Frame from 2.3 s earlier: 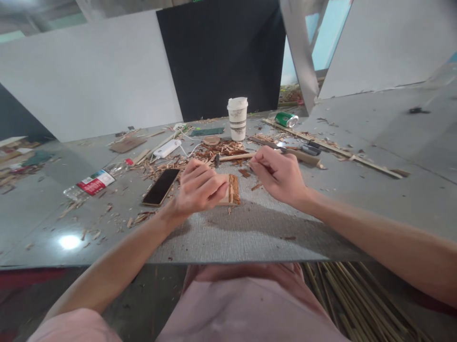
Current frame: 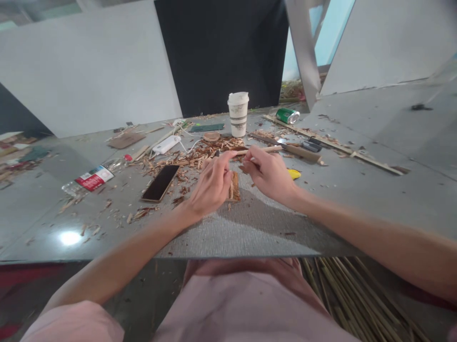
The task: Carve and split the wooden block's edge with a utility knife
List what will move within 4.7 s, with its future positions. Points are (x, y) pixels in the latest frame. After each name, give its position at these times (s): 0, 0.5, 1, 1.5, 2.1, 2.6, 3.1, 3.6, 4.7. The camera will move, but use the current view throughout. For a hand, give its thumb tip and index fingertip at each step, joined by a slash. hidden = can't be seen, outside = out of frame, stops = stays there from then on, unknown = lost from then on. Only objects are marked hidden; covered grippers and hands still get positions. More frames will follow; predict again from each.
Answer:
left hand: (228, 173)/(237, 153) (224, 165)/(228, 149) (227, 170)/(234, 160) (232, 179)/(238, 169) (235, 178)/(237, 169) (232, 172)/(235, 169) (232, 177)/(234, 172) (232, 178)/(234, 173) (233, 179)/(232, 175)
right hand: (247, 163)/(249, 167) (243, 176)/(243, 179) (241, 185)/(248, 193) (241, 182)/(242, 185) (246, 171)/(252, 177) (241, 187)/(244, 189) (244, 174)/(249, 179) (241, 184)/(245, 185) (244, 178)/(248, 181)

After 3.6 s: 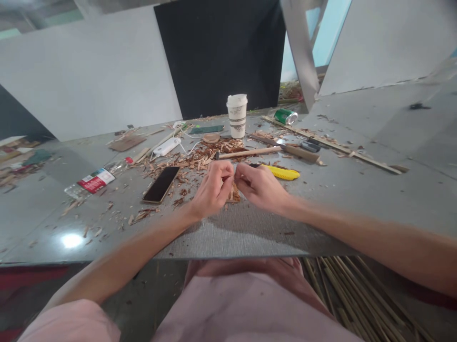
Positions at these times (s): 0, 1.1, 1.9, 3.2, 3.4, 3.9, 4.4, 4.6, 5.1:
small thin wood sliver: (234, 174) (236, 175) (237, 175) (233, 178) (234, 174) (233, 171) (238, 168) stops
left hand: (231, 179)/(233, 174) (232, 180)/(231, 175) (233, 181)/(234, 178) (233, 175)/(229, 173) (234, 177)/(231, 176) (230, 174)/(231, 167) (231, 181)/(234, 167) (218, 164)/(233, 164) (224, 160)/(218, 176)
right hand: (240, 184)/(245, 185) (243, 178)/(247, 181) (244, 177)/(246, 179) (233, 182)/(237, 188) (235, 179)/(240, 185) (236, 172)/(236, 178) (244, 165)/(245, 169) stops

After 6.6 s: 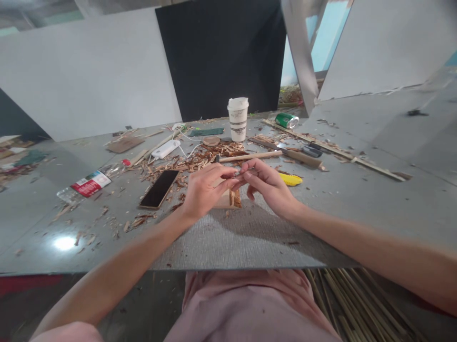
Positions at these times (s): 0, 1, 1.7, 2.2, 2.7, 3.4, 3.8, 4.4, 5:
left hand: (240, 180)/(239, 175) (234, 181)/(236, 179) (240, 190)/(241, 186) (240, 191)/(231, 188) (234, 177)/(223, 175) (237, 180)/(227, 179) (243, 190)/(232, 187) (242, 190)/(234, 187) (233, 178)/(224, 176)
right hand: (243, 172)/(244, 174) (241, 177)/(246, 178) (240, 179)/(246, 177) (239, 177)/(242, 171) (234, 188)/(232, 196) (234, 194)/(240, 197) (239, 187)/(239, 182) (243, 175)/(245, 187) (241, 178)/(239, 166)

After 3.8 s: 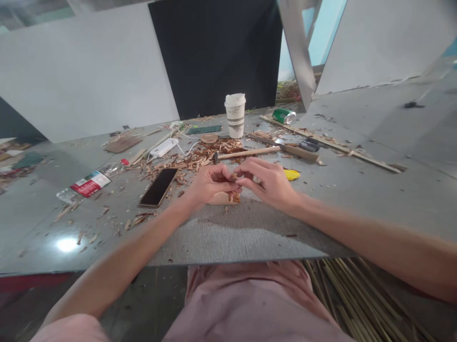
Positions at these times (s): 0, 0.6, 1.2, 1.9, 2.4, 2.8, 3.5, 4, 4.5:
small thin wood sliver: (236, 178) (236, 179) (228, 173) (234, 178) (226, 174) (231, 178) (223, 174) (227, 176) (228, 178)
left hand: (241, 186)/(230, 183) (240, 186)/(232, 182) (231, 174)/(222, 173) (240, 187)/(230, 190) (230, 178)/(221, 173) (233, 180)/(223, 184) (226, 178)/(218, 172) (227, 177)/(221, 175) (228, 181)/(221, 177)
right hand: (237, 183)/(237, 178) (241, 171)/(243, 182) (239, 174)/(237, 162) (236, 178)/(233, 174) (237, 179)/(232, 171) (234, 177)/(235, 188) (241, 180)/(234, 180) stops

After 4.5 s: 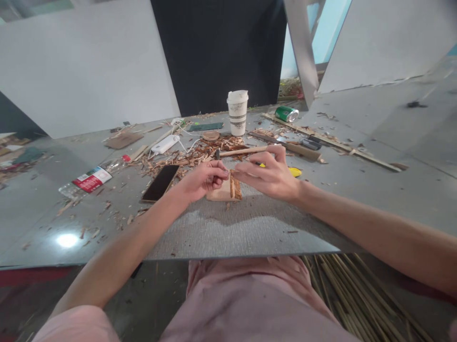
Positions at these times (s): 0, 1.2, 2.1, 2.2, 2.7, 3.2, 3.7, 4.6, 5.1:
left hand: (230, 177)/(224, 173) (237, 185)/(229, 181) (237, 174)/(226, 174) (236, 173)/(225, 172) (238, 177)/(228, 179) (232, 170)/(221, 169) (234, 174)/(224, 177) (235, 173)/(224, 172) (223, 173)/(227, 178)
right hand: (242, 175)/(236, 177) (240, 182)/(245, 186) (254, 157)/(248, 160) (252, 165)/(245, 160) (242, 168)/(240, 172) (248, 166)/(243, 160) (243, 168)/(249, 179) (247, 170)/(247, 175) (241, 169)/(251, 183)

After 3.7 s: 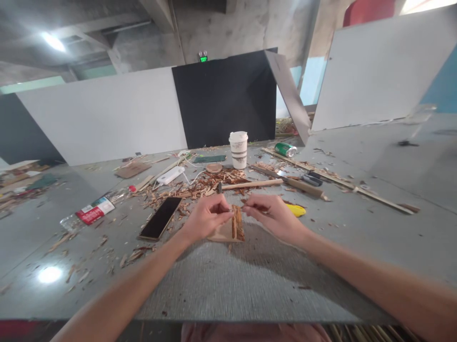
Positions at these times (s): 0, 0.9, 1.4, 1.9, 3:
left hand: (234, 214)/(225, 216) (236, 213)/(225, 211) (224, 213)/(227, 219) (229, 217)/(230, 221) (226, 210)/(229, 207)
right hand: (244, 208)/(250, 219) (248, 210)/(247, 215) (242, 209)/(252, 224) (238, 218)/(247, 227) (240, 214)/(249, 224)

